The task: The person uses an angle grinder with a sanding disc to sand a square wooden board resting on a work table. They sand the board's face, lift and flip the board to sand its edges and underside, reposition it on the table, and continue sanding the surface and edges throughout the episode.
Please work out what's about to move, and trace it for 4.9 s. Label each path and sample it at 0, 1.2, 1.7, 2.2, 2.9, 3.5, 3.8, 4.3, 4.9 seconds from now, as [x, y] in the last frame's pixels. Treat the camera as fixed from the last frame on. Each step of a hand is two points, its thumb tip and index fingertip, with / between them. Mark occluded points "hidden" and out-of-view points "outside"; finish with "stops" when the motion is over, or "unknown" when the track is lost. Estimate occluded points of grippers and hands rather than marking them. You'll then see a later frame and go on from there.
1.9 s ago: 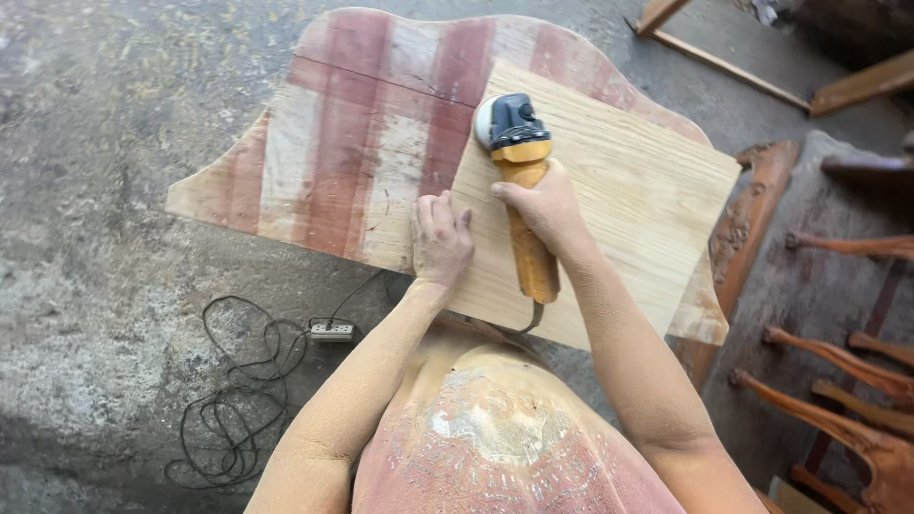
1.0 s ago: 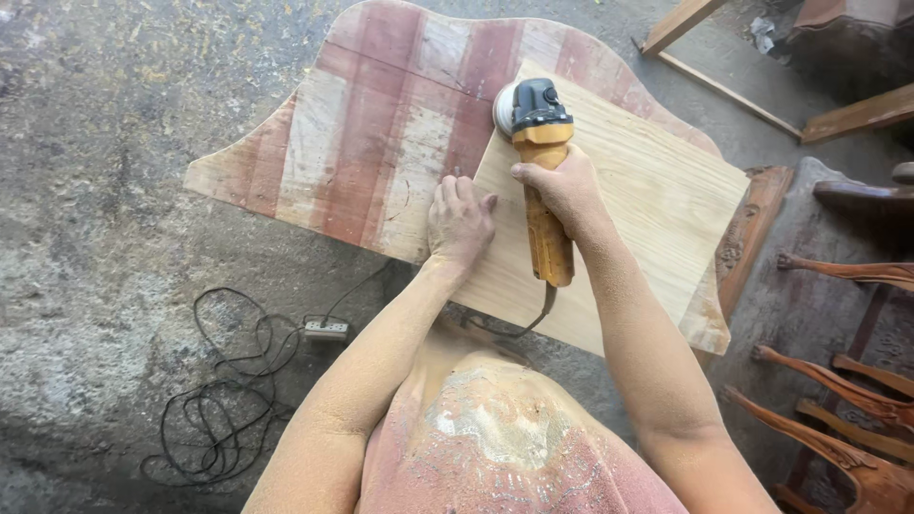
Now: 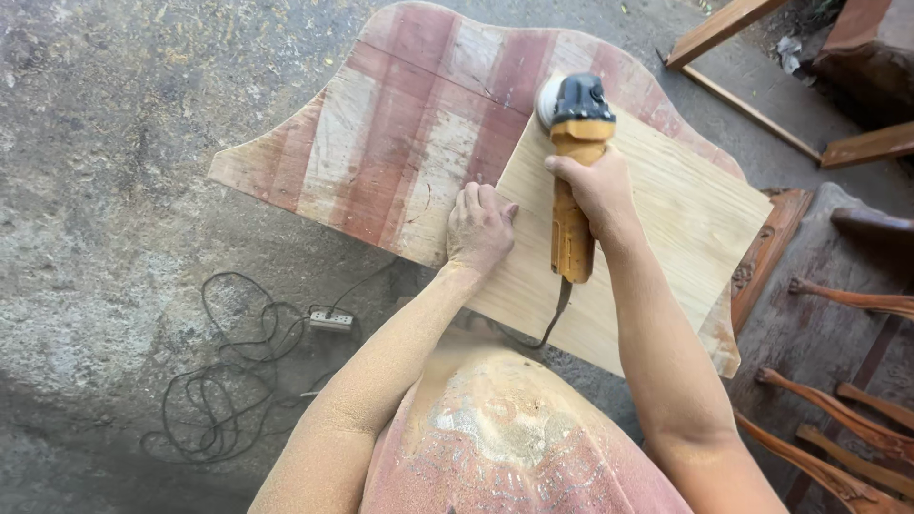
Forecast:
orange and black angle grinder: [577, 163] [700, 230] [634, 200] [673, 229] [601, 242] [622, 262] [659, 273] [654, 303] [635, 249]
left hand: [515, 207]/[490, 200] [506, 211]/[481, 202] [508, 205]/[482, 195] [505, 208]/[481, 199] [573, 327]/[576, 243] [617, 341]/[611, 254] [635, 343]/[635, 261] [624, 371]/[629, 292] [630, 332]/[616, 251]
right hand: [552, 163]/[572, 150] [683, 223]/[693, 221] [617, 194]/[625, 188] [650, 221]/[663, 212] [585, 228]/[597, 235] [608, 247]/[624, 259] [639, 254]/[641, 265] [642, 283]/[644, 292] [621, 237]/[634, 246]

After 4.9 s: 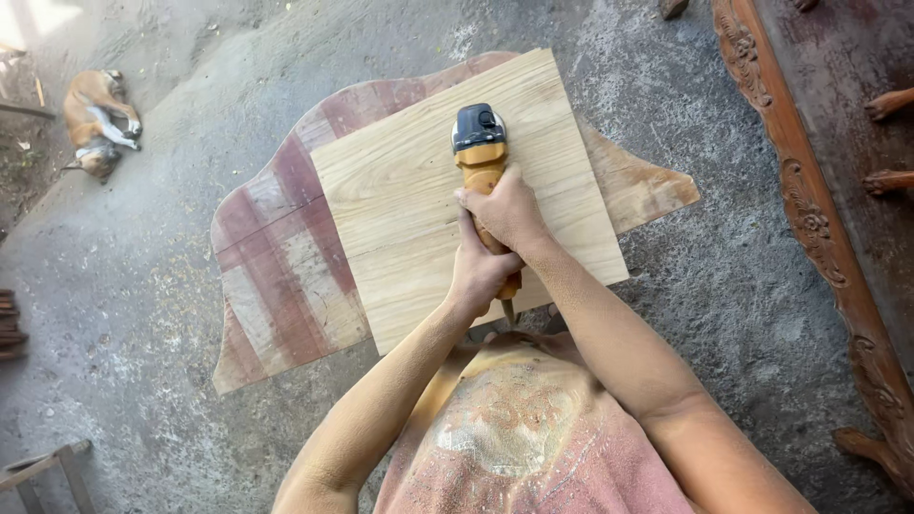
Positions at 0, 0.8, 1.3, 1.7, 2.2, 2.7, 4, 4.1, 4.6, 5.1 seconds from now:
orange and black angle grinder: [487, 187] [529, 146] [545, 110] [367, 185] [500, 176] [386, 238] [511, 216] [461, 237] [473, 242] [577, 199]
left hand: [532, 254]/[481, 201] [561, 218]/[504, 160] [573, 185]/[509, 117] [424, 225]/[353, 202] [537, 236]/[471, 192] [441, 267]/[377, 254] [546, 294]/[487, 236] [504, 301]/[446, 256] [524, 296]/[458, 256] [600, 281]/[541, 205]
right hand: [466, 191]/[500, 179] [502, 153]/[524, 142] [517, 116]/[529, 123] [354, 199]/[372, 185] [479, 186]/[492, 182] [381, 249]/[396, 217] [492, 227]/[504, 214] [444, 249]/[453, 231] [452, 254]/[461, 226] [550, 198]/[563, 200]

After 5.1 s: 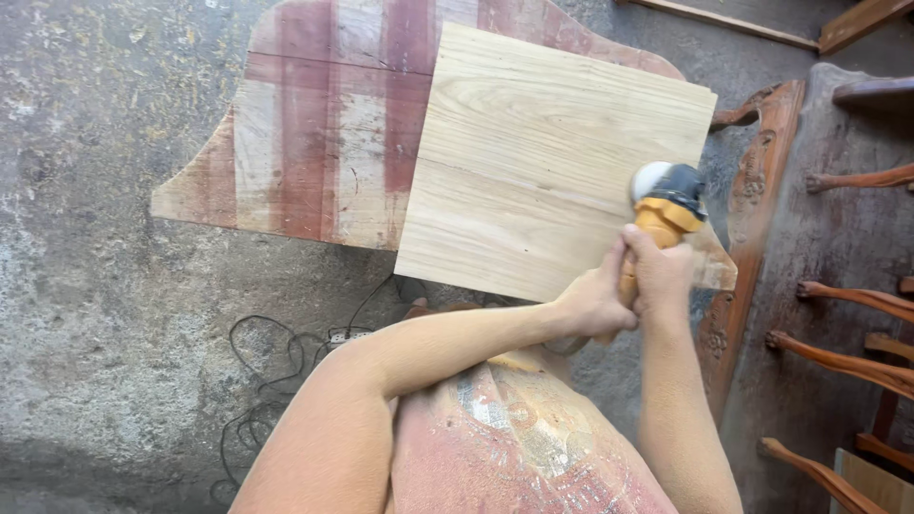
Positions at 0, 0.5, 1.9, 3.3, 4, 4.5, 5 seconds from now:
orange and black angle grinder: [653, 240] [476, 151] [622, 179] [634, 279] [488, 261] [643, 288] [607, 298]
left hand: [633, 319]/[612, 224] [522, 225]/[462, 167] [618, 255]/[593, 171] [613, 354]/[601, 262] [509, 338]/[458, 258] [625, 366]/[607, 276] [594, 377]/[575, 285]
right hand: [628, 225]/[635, 233] [455, 159]/[482, 138] [604, 162]/[618, 173] [608, 265]/[615, 269] [462, 260]/[486, 246] [616, 274]/[629, 275] [583, 287]/[601, 288]

